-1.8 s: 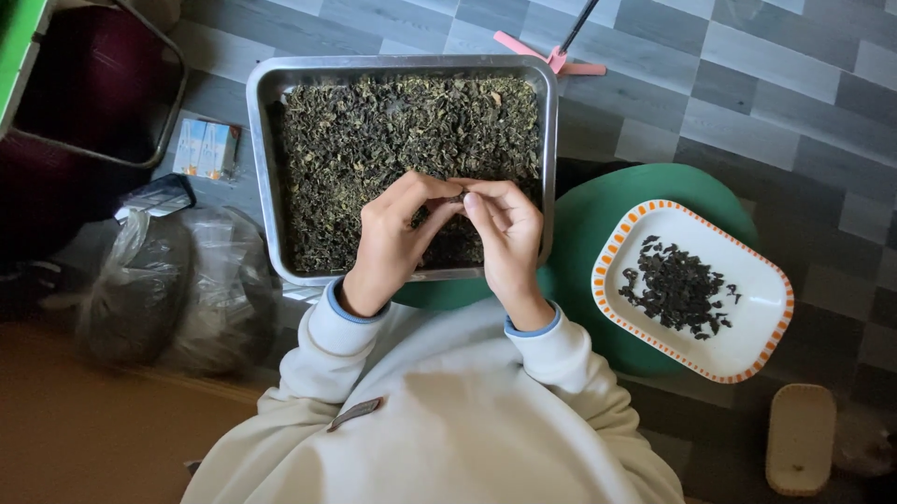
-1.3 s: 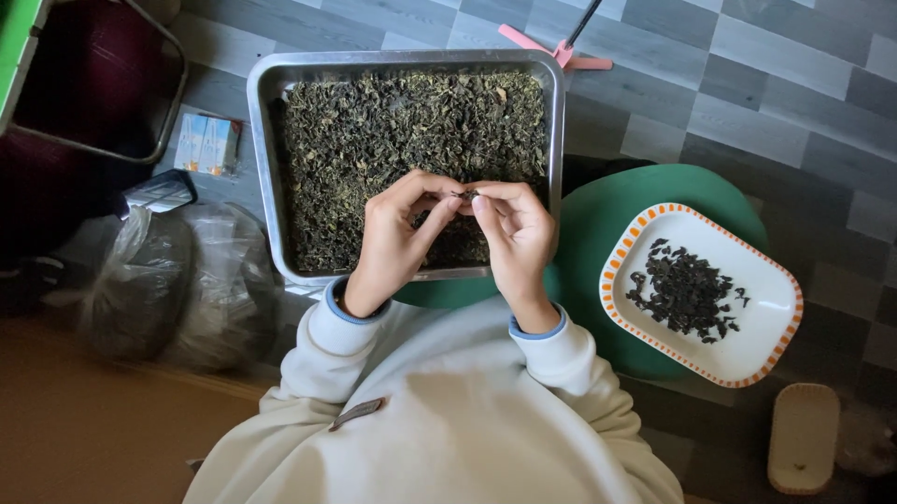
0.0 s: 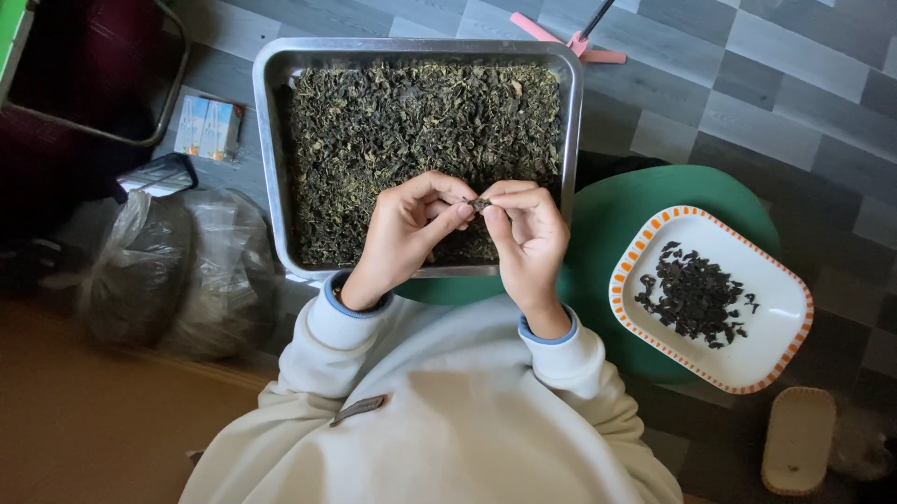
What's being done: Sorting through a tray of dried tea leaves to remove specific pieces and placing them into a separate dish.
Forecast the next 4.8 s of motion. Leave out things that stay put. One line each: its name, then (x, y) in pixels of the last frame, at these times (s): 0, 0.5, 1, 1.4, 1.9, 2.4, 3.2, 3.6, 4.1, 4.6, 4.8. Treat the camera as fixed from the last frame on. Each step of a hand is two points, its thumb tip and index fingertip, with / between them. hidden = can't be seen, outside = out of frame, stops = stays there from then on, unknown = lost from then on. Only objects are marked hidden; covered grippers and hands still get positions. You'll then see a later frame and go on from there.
left hand: (468, 208)/(474, 195) (459, 200)/(464, 190) (431, 176)/(435, 171) (453, 193)/(462, 183) (458, 209)/(483, 195) (461, 212)/(488, 210) (458, 208)/(467, 202) (474, 216)/(479, 213) (466, 225)/(464, 222) (386, 166)/(377, 156) (408, 141)/(404, 133)
right hand: (489, 203)/(492, 203) (495, 204)/(496, 205) (498, 204)/(501, 204) (492, 203)/(491, 204) (489, 204)/(485, 204) (490, 207)/(484, 202) (495, 206)/(493, 205) (481, 211)/(471, 204) (517, 205)/(518, 244) (816, 300)/(770, 329) (795, 298)/(748, 322)

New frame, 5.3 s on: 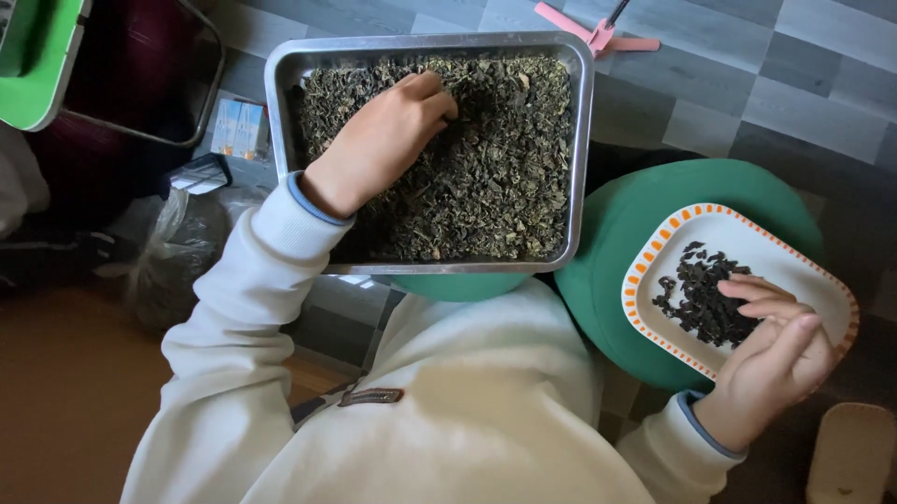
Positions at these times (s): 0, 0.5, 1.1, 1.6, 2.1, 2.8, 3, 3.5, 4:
left hand: (443, 124)/(451, 117) (444, 116)/(440, 117) (421, 138)/(424, 138) (485, 276)/(489, 270) (407, 157)/(383, 153) (446, 220)/(433, 220) (485, 285)/(488, 280) (428, 200)/(429, 188) (420, 186)/(422, 172)
right hand: (814, 316)/(747, 315) (782, 309)/(730, 311) (617, 285)/(589, 281) (504, 243)/(483, 241) (793, 303)/(757, 319) (606, 301)/(594, 282) (520, 284)/(505, 273) (631, 261)/(622, 264) (752, 289)/(756, 280)

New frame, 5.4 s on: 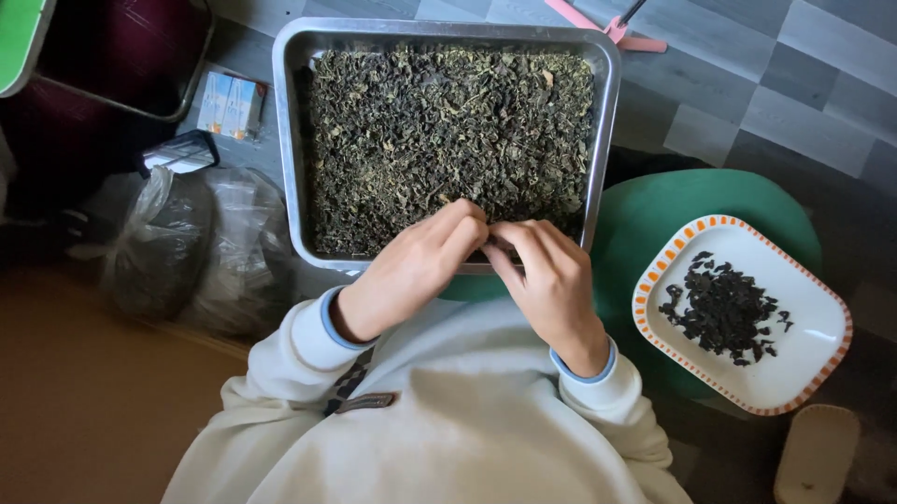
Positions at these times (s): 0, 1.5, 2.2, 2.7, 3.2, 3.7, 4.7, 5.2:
left hand: (480, 236)/(472, 249) (493, 230)/(487, 228) (515, 258)/(529, 258) (487, 90)/(514, 80) (480, 80)/(493, 80) (477, 168)/(481, 169) (495, 240)/(481, 246) (454, 217)/(428, 175)
right hand: (490, 240)/(490, 232) (561, 268)/(563, 257) (543, 263)/(542, 262) (775, 314)/(774, 304) (727, 293)/(727, 287) (594, 270)/(598, 261) (506, 240)/(499, 245) (784, 295)/(753, 286)

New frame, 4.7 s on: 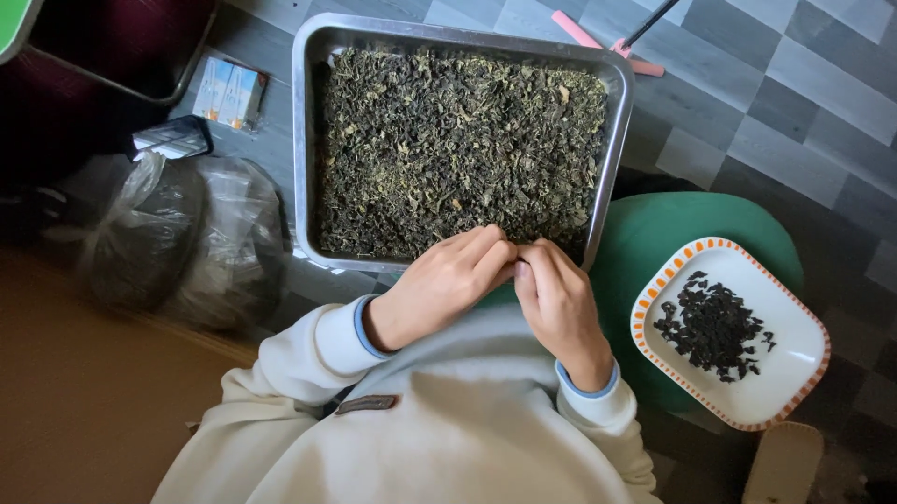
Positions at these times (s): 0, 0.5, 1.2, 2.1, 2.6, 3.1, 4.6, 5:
small bunch of dried tea leaves: hidden hidden hidden (466, 176) (478, 191) (475, 192) (473, 184) (474, 183)
left hand: (515, 259)/(499, 263) (467, 230)/(446, 188) (459, 198)/(462, 170) (445, 171)/(470, 144) (457, 191)/(478, 166) (460, 186)/(484, 154) stops
right hand: (522, 258)/(513, 262) (783, 326)/(752, 314) (742, 315)/(736, 304) (574, 258)/(574, 243) (499, 184)/(501, 164) (497, 182)/(501, 183) (490, 183)/(490, 180) (489, 184)/(488, 183)

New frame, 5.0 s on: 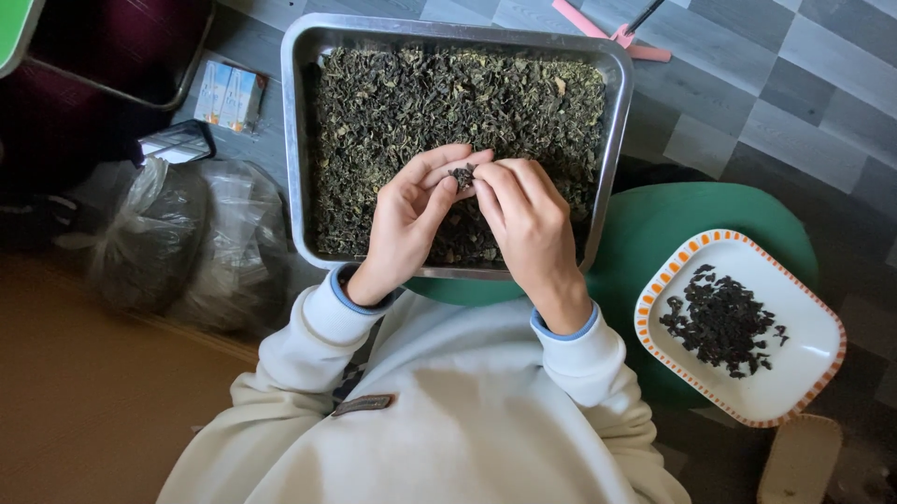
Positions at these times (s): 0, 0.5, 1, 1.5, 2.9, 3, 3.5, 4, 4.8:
left hand: (455, 180)/(471, 145) (455, 176)/(470, 147) (452, 171)/(465, 146) (437, 164)/(465, 141) (460, 186)/(472, 150) (459, 188)/(472, 151) (457, 187)/(469, 150) (445, 180)/(458, 145) (451, 209)/(467, 199)
right hand: (478, 176)/(477, 175) (477, 175)/(477, 177) (479, 175)/(477, 180) (481, 179)/(479, 185) (479, 174)/(478, 172) (478, 175)/(475, 173) (471, 181)/(465, 174) (532, 222)/(531, 219) (736, 376)/(738, 375)

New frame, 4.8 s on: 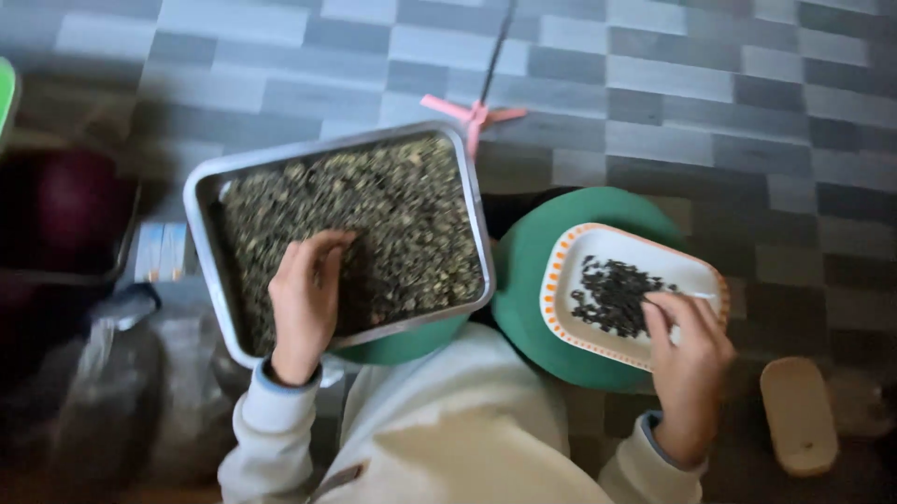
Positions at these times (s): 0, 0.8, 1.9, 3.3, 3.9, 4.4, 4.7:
left hand: (333, 250)/(343, 235) (353, 243)/(366, 234) (346, 211)/(344, 205) (340, 128)/(346, 118) (312, 156)/(339, 150) (390, 298)/(398, 288) (372, 290)/(378, 284)
right hand: (650, 301)/(650, 300) (685, 300)/(689, 296) (496, 284)/(492, 284) (421, 285)/(429, 283) (428, 285)/(431, 276) (418, 275)/(390, 261) (412, 263)/(373, 259)

